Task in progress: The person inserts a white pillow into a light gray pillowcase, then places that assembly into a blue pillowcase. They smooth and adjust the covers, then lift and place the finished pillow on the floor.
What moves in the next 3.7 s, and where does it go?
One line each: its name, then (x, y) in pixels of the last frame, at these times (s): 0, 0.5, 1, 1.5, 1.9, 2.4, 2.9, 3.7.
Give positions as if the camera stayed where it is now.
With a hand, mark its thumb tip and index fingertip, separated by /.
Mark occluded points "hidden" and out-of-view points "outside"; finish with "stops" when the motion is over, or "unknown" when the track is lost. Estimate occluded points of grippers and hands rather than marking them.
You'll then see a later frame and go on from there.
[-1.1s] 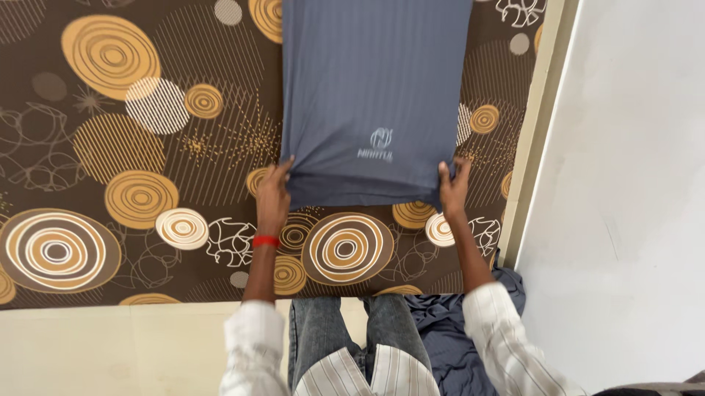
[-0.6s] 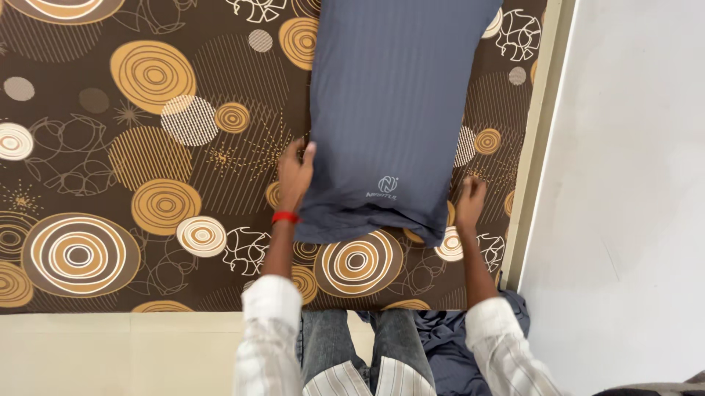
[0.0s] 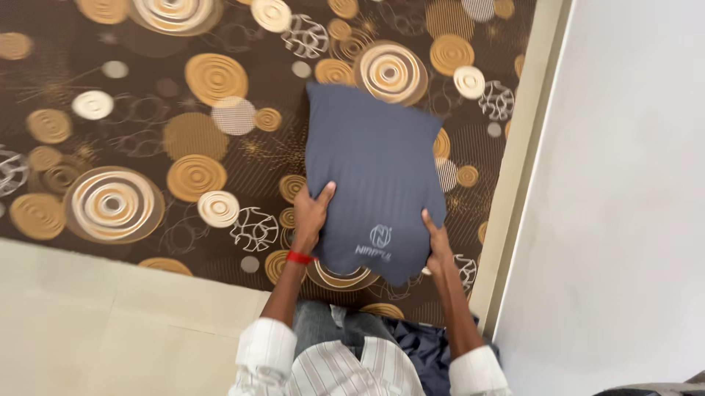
pillow in blue pillowcase: (374, 181) (210, 233) outside outside outside outside outside outside
left hand: (334, 184)/(327, 178) (120, 279)/(132, 262) outside outside outside outside outside outside
right hand: (425, 214)/(424, 212) (304, 237)/(316, 219) (129, 261)/(166, 223) outside outside outside outside outside

